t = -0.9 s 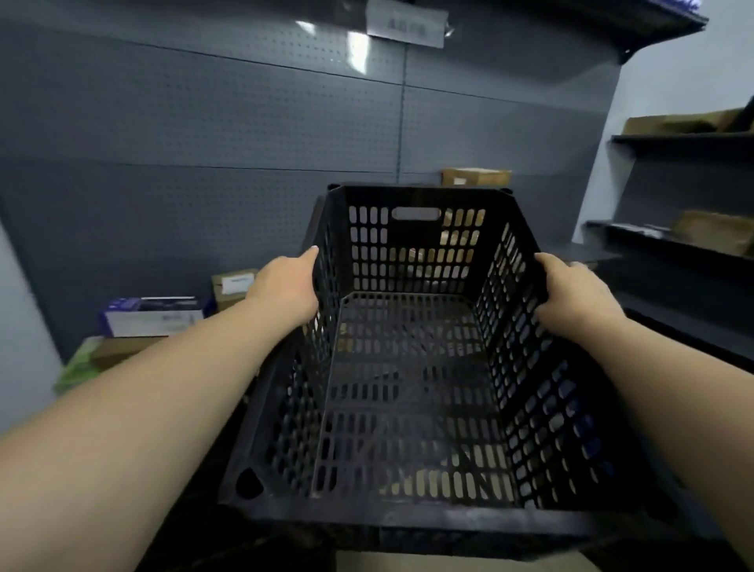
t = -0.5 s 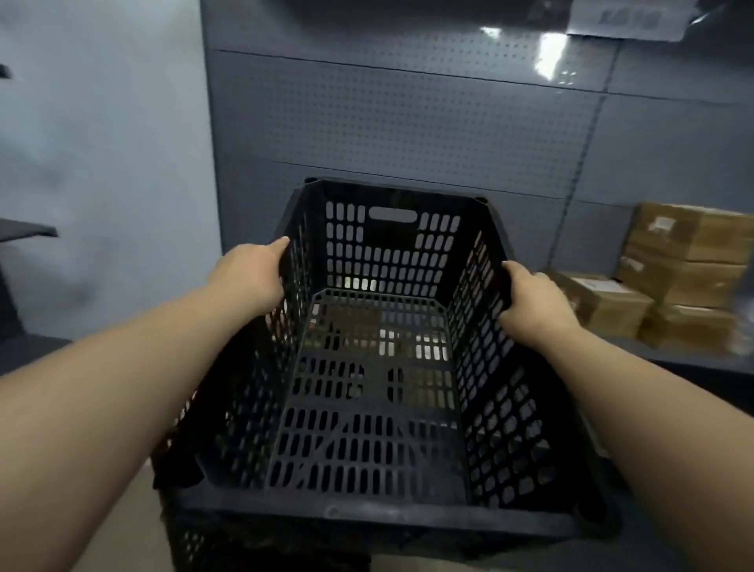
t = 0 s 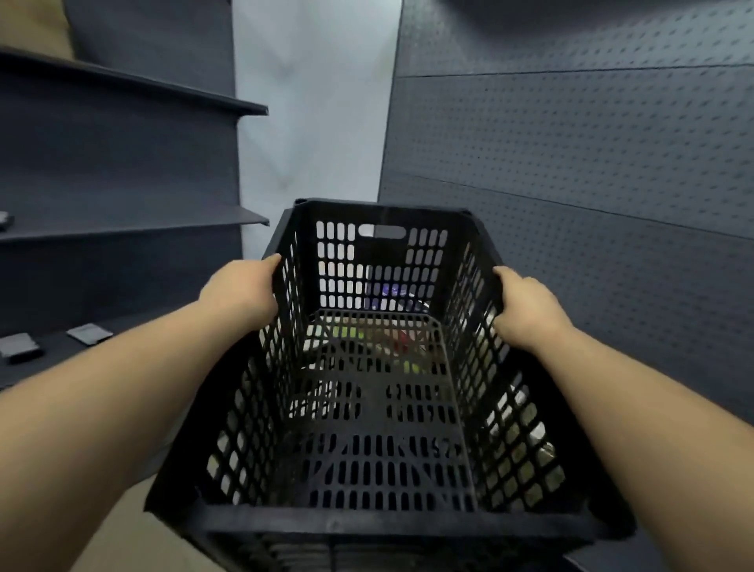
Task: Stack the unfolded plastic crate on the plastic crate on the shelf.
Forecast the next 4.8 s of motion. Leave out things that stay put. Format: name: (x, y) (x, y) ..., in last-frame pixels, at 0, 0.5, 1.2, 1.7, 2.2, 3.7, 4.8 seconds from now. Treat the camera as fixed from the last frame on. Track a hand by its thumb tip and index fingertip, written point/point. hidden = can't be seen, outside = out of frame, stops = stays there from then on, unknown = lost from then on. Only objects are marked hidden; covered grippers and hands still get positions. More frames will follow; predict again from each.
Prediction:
black plastic crate: (377, 377) (402, 360) (383, 348) (412, 355) (475, 361) (426, 358) (407, 364)
left hand: (268, 295)/(282, 248) (309, 306)/(298, 270) (302, 312)/(286, 286) (362, 303)/(323, 280) (464, 436)/(455, 384) (406, 483)/(409, 438) (325, 415)/(304, 365)
right hand: (497, 313)/(496, 262) (472, 286)/(461, 264) (422, 285)/(408, 272) (433, 295)/(423, 281) (499, 378)/(489, 340) (478, 397)/(500, 349) (384, 326)/(381, 309)

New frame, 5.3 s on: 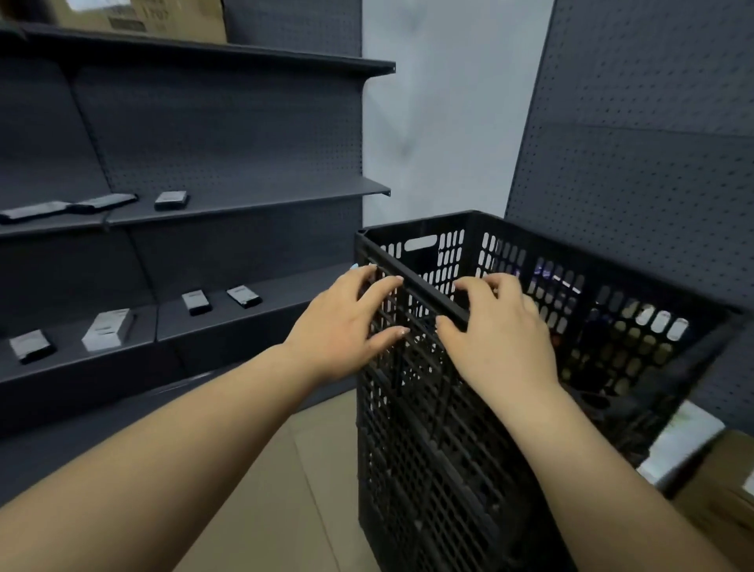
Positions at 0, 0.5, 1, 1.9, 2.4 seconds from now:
black plastic crate: (507, 348) (448, 318) (422, 296) (409, 295) (417, 303)
left hand: (405, 325)/(397, 271) (399, 289)/(416, 254) (396, 289)/(427, 266) (380, 291)/(413, 260) (392, 296)/(425, 264)
right hand: (441, 311)/(457, 278) (424, 303)/(459, 294) (408, 310)/(469, 311) (409, 312)/(453, 302) (426, 318)/(481, 299)

